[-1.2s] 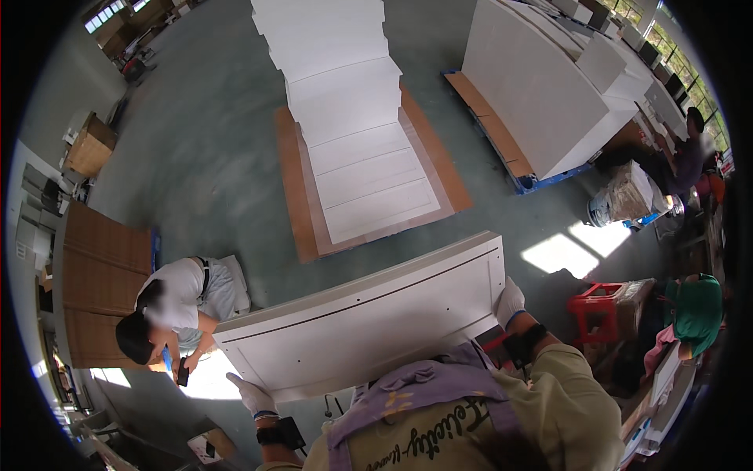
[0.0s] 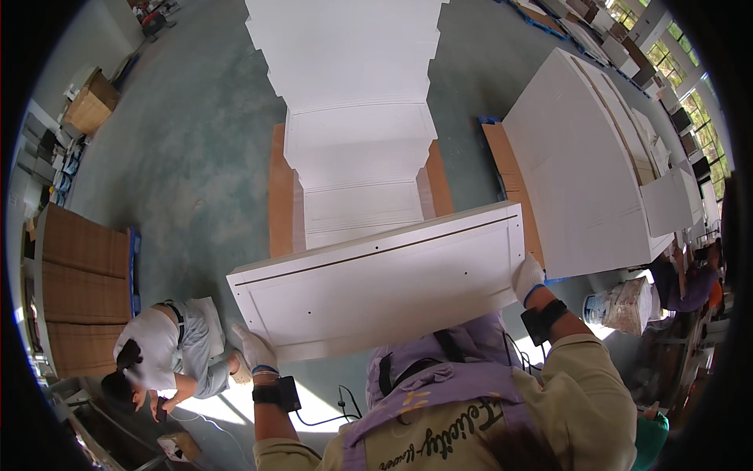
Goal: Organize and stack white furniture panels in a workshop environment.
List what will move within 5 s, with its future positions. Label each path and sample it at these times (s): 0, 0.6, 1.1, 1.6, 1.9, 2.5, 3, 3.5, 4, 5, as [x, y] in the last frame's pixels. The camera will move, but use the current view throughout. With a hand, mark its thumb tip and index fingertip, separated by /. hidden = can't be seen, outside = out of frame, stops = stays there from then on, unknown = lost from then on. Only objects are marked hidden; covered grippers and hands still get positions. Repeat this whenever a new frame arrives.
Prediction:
white furniture panels: [382, 291] [376, 200] [374, 166] [377, 160] [378, 156] [364, 142] [358, 141] [350, 140] [342, 135] [342, 129]
left hand: [231, 326]/[247, 329] [247, 229]/[262, 245] [269, 170]/[280, 185] [273, 168]/[285, 184] [305, 176]/[313, 188] [301, 147]/[306, 149] [296, 147]/[302, 150] [292, 147]/[297, 153] [281, 150]/[284, 154] [280, 148]/[283, 152]
right hand: [517, 257]/[507, 258] [484, 162]/[471, 170] [466, 142]/[456, 148] [458, 130]/[459, 149] [457, 127]/[455, 142] [449, 127]/[450, 140] [439, 122]/[447, 140] [439, 137]/[432, 150] [432, 137]/[423, 150] [426, 134]/[422, 152]

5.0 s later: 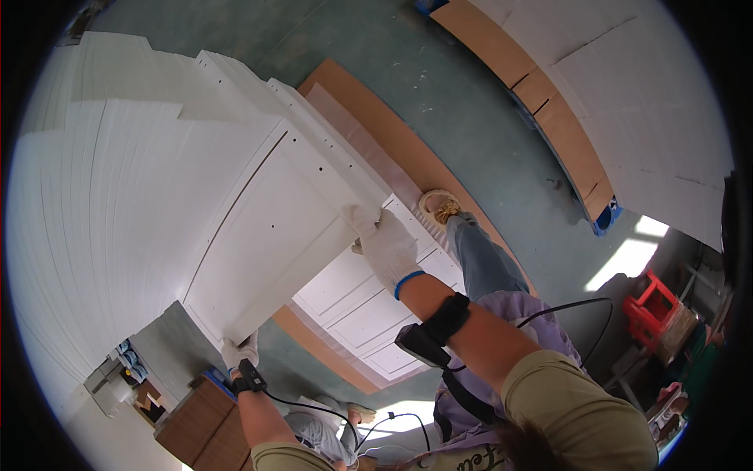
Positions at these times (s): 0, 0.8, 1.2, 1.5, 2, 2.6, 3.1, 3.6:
white furniture panels: [246, 256] [253, 253] [255, 258] [258, 258] [259, 261] [262, 257] [270, 217] [270, 217]
left hand: [224, 333]/[231, 324] [224, 335]/[238, 344] [214, 331]/[226, 336] [215, 329]/[226, 329] [216, 330]/[223, 328] [216, 329]/[223, 327] [291, 394]/[291, 393] [421, 454]/[426, 452]
right hand: [353, 210]/[371, 223] [364, 202]/[380, 222] [364, 203]/[399, 206] [367, 179]/[390, 169] [358, 187]/[373, 178] [367, 179]/[381, 172] [398, 124]/[410, 138] [572, 233]/[581, 255]

